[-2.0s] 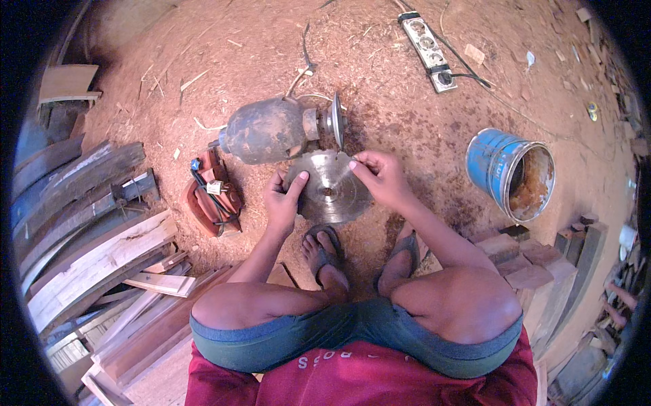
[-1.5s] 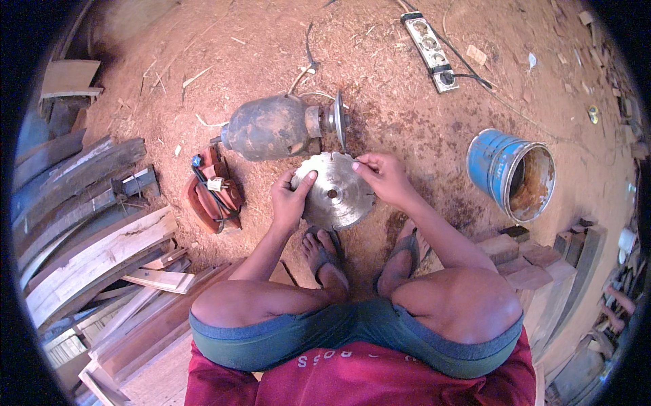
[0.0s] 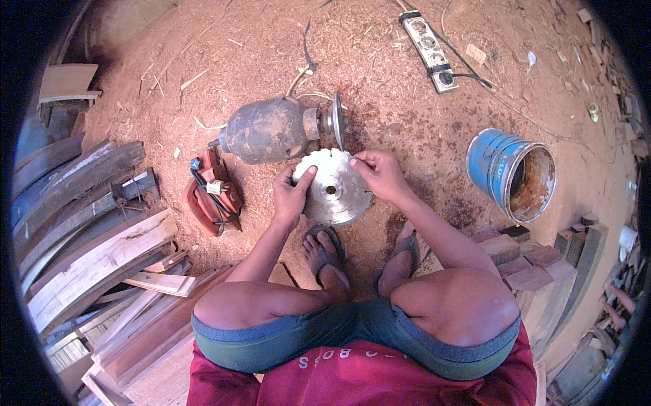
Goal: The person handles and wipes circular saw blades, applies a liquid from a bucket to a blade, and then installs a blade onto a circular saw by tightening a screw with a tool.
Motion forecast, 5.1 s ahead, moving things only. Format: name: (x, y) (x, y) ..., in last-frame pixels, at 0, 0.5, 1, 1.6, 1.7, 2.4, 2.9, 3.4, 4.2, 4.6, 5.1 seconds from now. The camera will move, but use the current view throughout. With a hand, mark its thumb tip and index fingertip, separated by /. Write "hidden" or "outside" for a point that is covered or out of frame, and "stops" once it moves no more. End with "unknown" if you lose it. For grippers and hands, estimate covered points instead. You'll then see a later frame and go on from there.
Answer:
silver circular saw blade: (331, 189) (331, 189) (321, 184) (317, 199) (325, 198) (397, 157) (564, 304) (547, 328) stops
silver circular saw blade: hidden hidden hidden hidden hidden (512, 374) (512, 374) (512, 374) (510, 370) (510, 373) (571, 355)
left hand: (314, 169)/(310, 166) (313, 170)/(310, 168) (298, 167)/(289, 162) (301, 171)/(293, 164) (301, 170)/(292, 164) (413, 102)/(398, 92) (580, 252)/(577, 228) (550, 192)/(549, 181) (554, 192)/(551, 178) (553, 189)/(550, 180) (575, 243)/(575, 228)
right hand: (353, 162)/(353, 164) (353, 162)/(352, 164) (356, 167)/(352, 152) (359, 180)/(354, 142) (364, 181)/(363, 140) (476, 193)/(511, 167) (552, 324)/(557, 312) (537, 340)/(540, 333) (506, 369)/(499, 382) (509, 377)/(510, 384) (569, 372)/(570, 365)

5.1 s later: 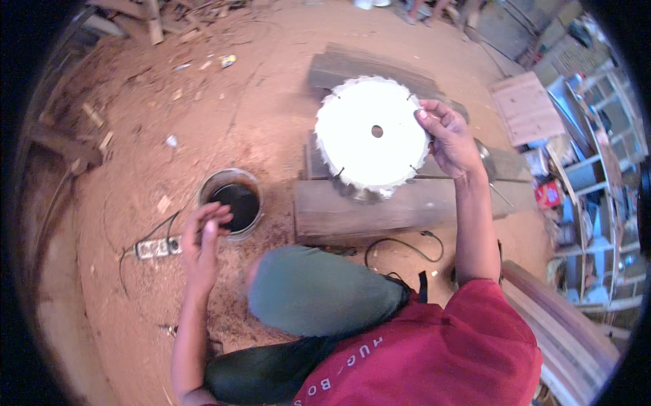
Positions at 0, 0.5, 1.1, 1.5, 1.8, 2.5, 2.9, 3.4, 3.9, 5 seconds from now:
silver circular saw blade: (374, 133) (178, 228) (197, 272) (207, 243) (207, 218) (203, 239) (203, 251) (205, 239) (179, 219) (201, 244)
left hand: (207, 219)/(212, 202) (147, 238)/(143, 225) (166, 272)/(169, 265) (188, 239)/(187, 233) (191, 226)/(185, 219) (183, 246)/(181, 237) (184, 256)/(173, 241) (187, 243)/(184, 237) (163, 245)/(156, 241) (190, 258)/(172, 238)
right hand: (418, 112)/(415, 108) (183, 169)/(187, 168) (240, 209)/(244, 207) (189, 205)/(199, 205) (195, 184)/(191, 173) (196, 194)/(202, 195) (248, 203)/(250, 197) (187, 216)/(186, 208) (191, 180)/(192, 181) (202, 198)/(214, 201)

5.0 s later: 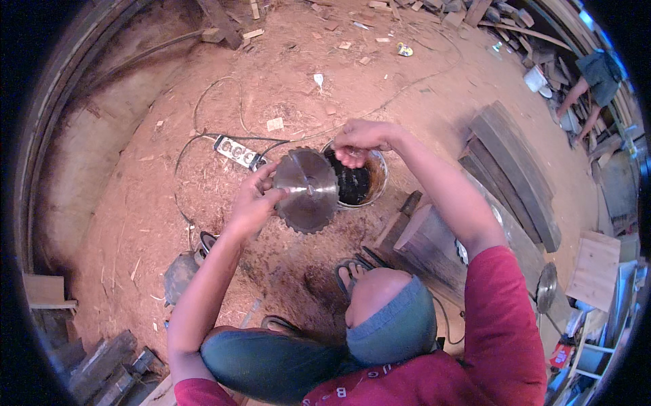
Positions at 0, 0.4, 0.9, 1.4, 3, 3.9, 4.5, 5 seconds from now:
silver circular saw blade: (307, 190) (323, 161) (320, 148) (305, 183) (201, 274) (222, 283) (236, 282) (243, 289)
left hand: (288, 193)/(281, 162) (295, 175)/(285, 158) (287, 168)/(271, 155) (265, 186)/(259, 171) (174, 248)/(180, 246) (202, 279)/(199, 270) (215, 280)/(217, 279) (222, 284)/(225, 281)
right hand: (334, 150)/(342, 161) (341, 132)/(341, 123) (366, 148)/(369, 145) (343, 172)/(343, 164) (200, 240)/(206, 228) (227, 256)/(221, 244) (237, 253)/(235, 249) (243, 267)/(239, 258)

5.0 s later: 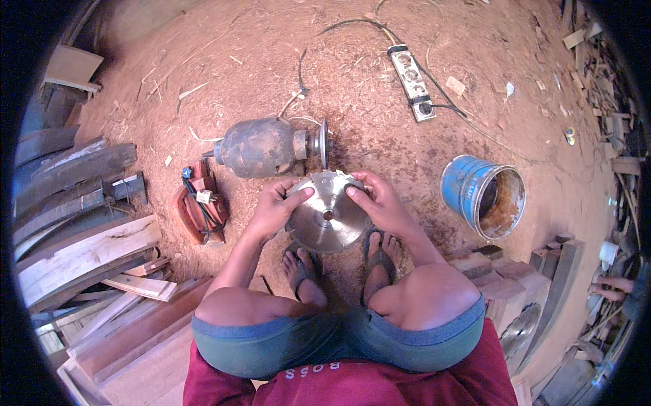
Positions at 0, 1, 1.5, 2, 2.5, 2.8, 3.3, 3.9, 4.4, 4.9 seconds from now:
silver circular saw blade: (328, 213) (312, 207) stops
left hand: (310, 191)/(312, 188) (300, 186)/(289, 180) stops
right hand: (350, 193)/(348, 177) (335, 187)/(337, 184) (333, 188)/(335, 184) (334, 187)/(334, 185) (333, 187)/(334, 183) (333, 187)/(333, 185) (333, 187)/(333, 185) (332, 187)/(333, 183) (338, 186)/(337, 182) (334, 182)/(333, 181)

